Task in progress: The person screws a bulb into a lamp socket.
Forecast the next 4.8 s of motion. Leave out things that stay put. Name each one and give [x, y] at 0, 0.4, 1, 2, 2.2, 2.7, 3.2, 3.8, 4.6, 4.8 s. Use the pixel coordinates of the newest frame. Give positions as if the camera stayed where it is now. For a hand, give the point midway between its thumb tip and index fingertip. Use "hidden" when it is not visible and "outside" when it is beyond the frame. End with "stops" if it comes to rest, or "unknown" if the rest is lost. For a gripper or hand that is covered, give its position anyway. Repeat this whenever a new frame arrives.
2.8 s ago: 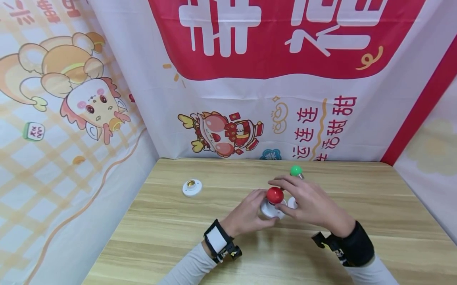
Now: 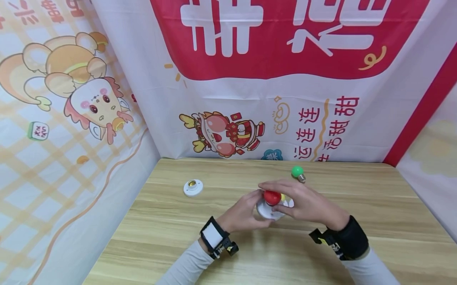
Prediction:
red light bulb: [272, 197] [272, 198] [267, 193] [269, 188] [269, 187] [265, 187] [257, 188] [253, 189] [254, 194] [255, 194]
white lamp socket: [270, 211] [269, 210] [264, 206] [264, 201] [264, 200] [260, 199] [254, 200] [251, 200] [254, 204] [254, 204]
left hand: [270, 206] [269, 206] [268, 200] [269, 195] [269, 196] [262, 198] [253, 198] [248, 197] [251, 202] [252, 202]
right hand: [264, 198] [265, 199] [259, 195] [260, 188] [261, 188] [259, 188] [254, 189] [250, 189] [252, 193] [252, 193]

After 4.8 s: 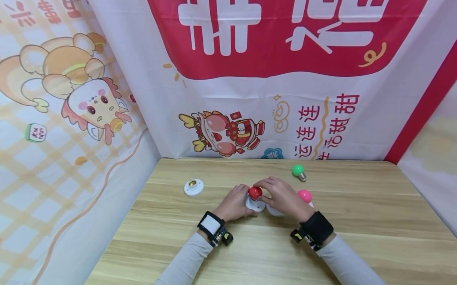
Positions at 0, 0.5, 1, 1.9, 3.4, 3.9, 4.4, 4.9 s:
left hand: [252, 202] [252, 202] [250, 198] [219, 183] [197, 185] stops
right hand: [253, 193] [252, 194] [263, 181] [296, 170] [294, 168] [296, 169] [297, 170] [295, 167]

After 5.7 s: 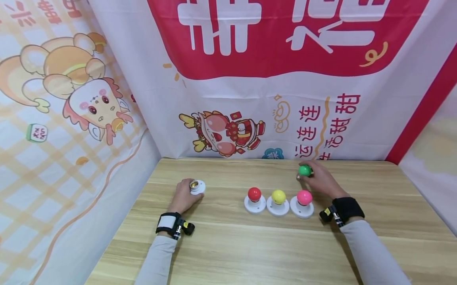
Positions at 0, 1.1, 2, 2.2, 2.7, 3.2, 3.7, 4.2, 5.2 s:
green light bulb: [304, 171] [304, 170] [302, 170] [302, 170] [299, 169] [296, 170] [295, 170] [292, 170] [287, 173]
white lamp socket: [197, 187] [201, 187] [206, 187] [208, 186] [212, 186] [215, 187] [221, 187] [226, 188] [242, 187]
left hand: [195, 187] [200, 186] [206, 187] [207, 186] [212, 187] [215, 187] [220, 187] [226, 188] [241, 188]
right hand: [296, 171] [295, 170] [292, 170] [292, 170] [289, 169] [287, 170] [285, 171] [282, 171] [276, 174]

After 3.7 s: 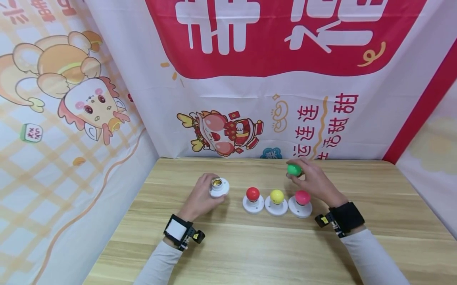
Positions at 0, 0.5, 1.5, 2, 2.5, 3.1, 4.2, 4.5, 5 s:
green light bulb: [293, 170] [291, 170] [285, 173] [283, 175] [280, 176] [274, 178] stops
white lamp socket: [219, 187] [225, 188] [240, 187] [250, 189] [258, 190] [264, 193] stops
left hand: [219, 187] [224, 188] [240, 188] [250, 189] [258, 190] [266, 191] [271, 190] stops
right hand: [284, 171] [281, 171] [275, 174] [272, 176] [270, 176] [265, 179] stops

